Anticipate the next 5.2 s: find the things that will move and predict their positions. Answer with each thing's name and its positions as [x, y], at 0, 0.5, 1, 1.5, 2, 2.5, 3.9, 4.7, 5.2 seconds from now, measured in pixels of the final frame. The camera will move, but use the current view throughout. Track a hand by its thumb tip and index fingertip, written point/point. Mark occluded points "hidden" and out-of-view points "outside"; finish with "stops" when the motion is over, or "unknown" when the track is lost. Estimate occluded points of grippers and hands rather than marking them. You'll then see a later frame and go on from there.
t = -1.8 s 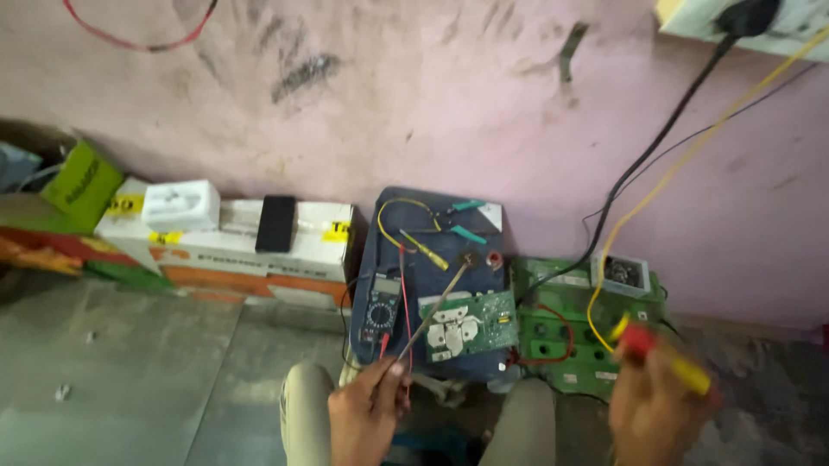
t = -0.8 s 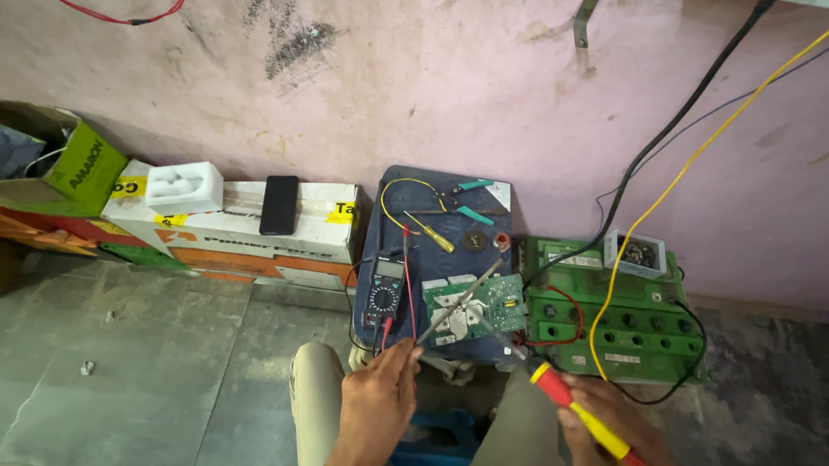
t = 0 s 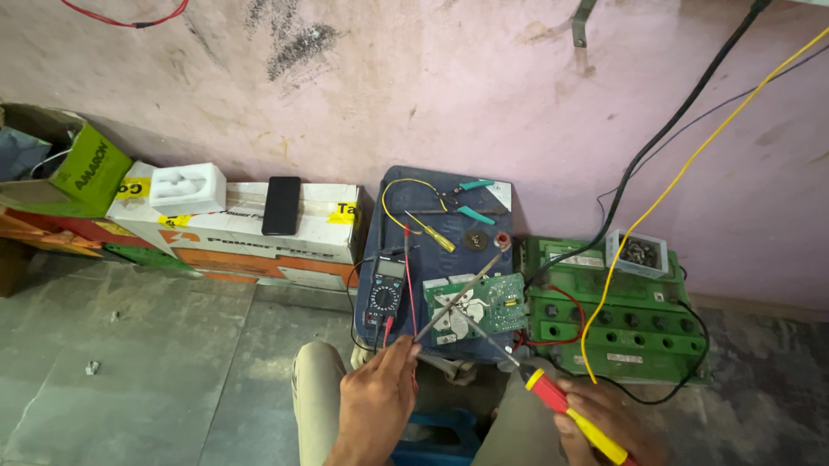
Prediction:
red and yellow soldering iron: [545, 390] [545, 387] [548, 386] [540, 393] [533, 398] [571, 347] [551, 396] [555, 387] [553, 389]
right hand: [560, 419]/[571, 402] [558, 414]/[568, 397] [559, 412]/[571, 393] [552, 417]/[567, 400] [553, 421]/[565, 403] [606, 355]/[598, 354] [572, 425]/[584, 397] [569, 417]/[583, 394] [566, 418]/[581, 396]

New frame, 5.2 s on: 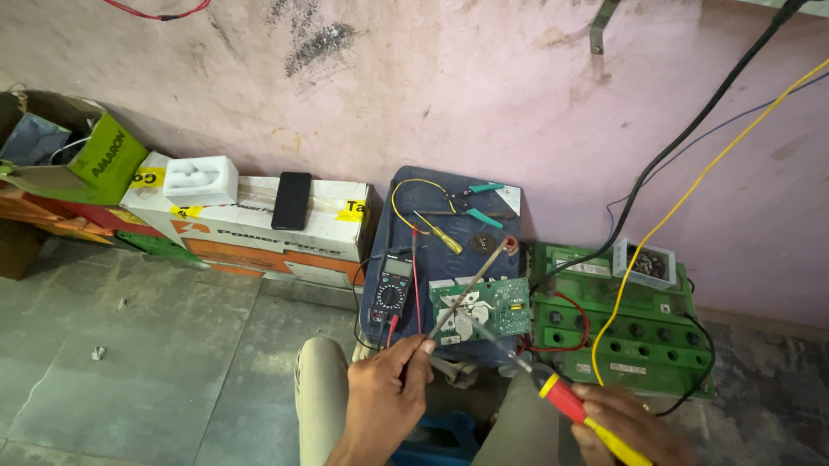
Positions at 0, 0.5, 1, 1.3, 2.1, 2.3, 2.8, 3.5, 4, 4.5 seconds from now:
red and yellow soldering iron: [560, 395] [553, 404] [572, 375] [560, 348] [566, 349] [566, 347] [568, 345] [526, 395] [512, 397] [510, 405]
right hand: [571, 424]/[588, 403] [567, 430]/[583, 406] [595, 387]/[595, 370] [591, 355]/[585, 348] [600, 352]/[594, 348] [597, 351]/[593, 346] [596, 349]/[590, 347] [539, 431]/[546, 415] [534, 435]/[532, 421] [546, 446]/[533, 426]

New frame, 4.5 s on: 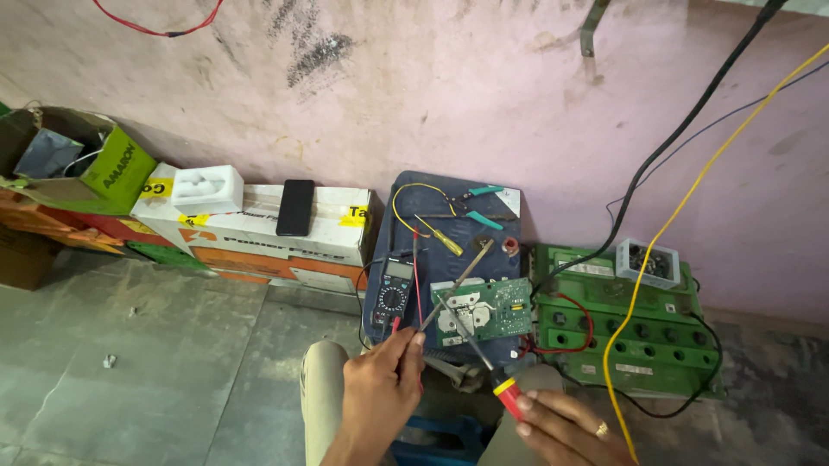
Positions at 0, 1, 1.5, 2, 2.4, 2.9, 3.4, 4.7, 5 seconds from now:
red and yellow soldering iron: [510, 397] [584, 337] [582, 348] [555, 368] [538, 379] [530, 388] [514, 393] [557, 374] [557, 376]
right hand: [546, 438]/[532, 417] [610, 351]/[601, 351] [616, 355]/[609, 349] [565, 393]/[581, 378] [566, 419]/[554, 411] [560, 438]/[544, 433] [550, 439]/[536, 420] [570, 403]/[586, 388] [571, 412]/[583, 392]

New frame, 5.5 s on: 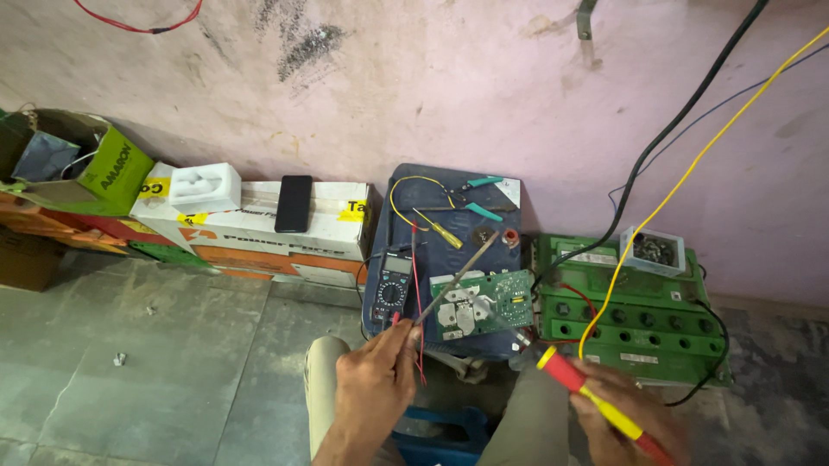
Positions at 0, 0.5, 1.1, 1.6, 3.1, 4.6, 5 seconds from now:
red and yellow soldering iron: [560, 369] [586, 363] [614, 354] [618, 349] [658, 408] [650, 404] [634, 407]
thin metal file: [456, 280] [455, 278] [454, 280] [456, 277] [400, 213] [404, 233] [404, 233]
left hand: [414, 334]/[409, 325] [413, 332]/[410, 321] [413, 333]/[409, 323] [416, 323]/[413, 317] [382, 220]/[379, 214] [357, 300]/[356, 292] [454, 422]/[446, 427]
right hand: [578, 407]/[585, 383] [603, 387]/[610, 374] [646, 354]/[629, 354] [656, 357]/[645, 355] [691, 411]/[665, 403] [676, 418]/[663, 401] [661, 425]/[658, 410]

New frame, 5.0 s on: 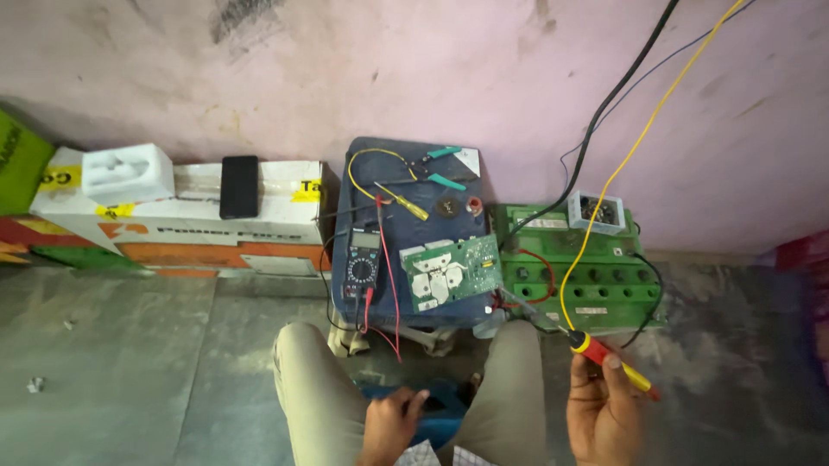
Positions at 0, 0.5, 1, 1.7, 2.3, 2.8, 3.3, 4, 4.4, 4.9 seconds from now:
red and yellow soldering iron: [591, 348] [628, 353] [548, 254] [499, 225] [495, 227] [496, 224] [530, 230] [572, 275] [580, 295] [566, 324]
blue plastic stool: [421, 413] [432, 429] [433, 418] [405, 404] [404, 399] [405, 397] [417, 416] [419, 428] stops
left hand: [423, 394]/[415, 400] [432, 407]/[429, 401] [426, 414]/[422, 414] [440, 392]/[430, 393] [432, 403]/[419, 407] [433, 398]/[424, 408] [437, 406]/[429, 414] [429, 410]/[421, 406] [428, 323]/[414, 282] [430, 322]/[425, 253]
right hand: [615, 360]/[611, 347] [647, 370]/[652, 360] [554, 261]/[567, 251] [501, 231]/[512, 223] [497, 231]/[509, 224] [497, 228]/[509, 224] [541, 231]/[544, 228] [593, 278]/[582, 275] [592, 303]/[593, 292] [566, 330]/[581, 323]

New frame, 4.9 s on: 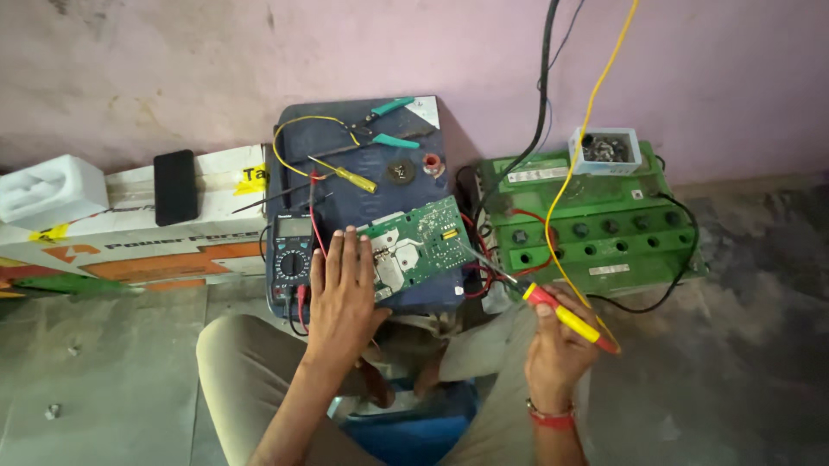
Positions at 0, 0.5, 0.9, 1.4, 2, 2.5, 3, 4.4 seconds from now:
red and yellow soldering iron: [541, 300] [531, 308] [536, 285] [512, 309] [495, 308] [490, 309] [484, 308] [476, 317]
left hand: [385, 312]/[364, 237] [370, 308]/[360, 238] [370, 316]/[357, 247] [368, 315]/[357, 246] [384, 309]/[366, 248] stops
right hand: [542, 307]/[559, 298] [537, 320]/[551, 314] [536, 293]/[562, 291] [512, 321]/[540, 320] [491, 319]/[518, 318] [486, 319]/[512, 316] [478, 320]/[503, 313] [470, 325]/[487, 320]

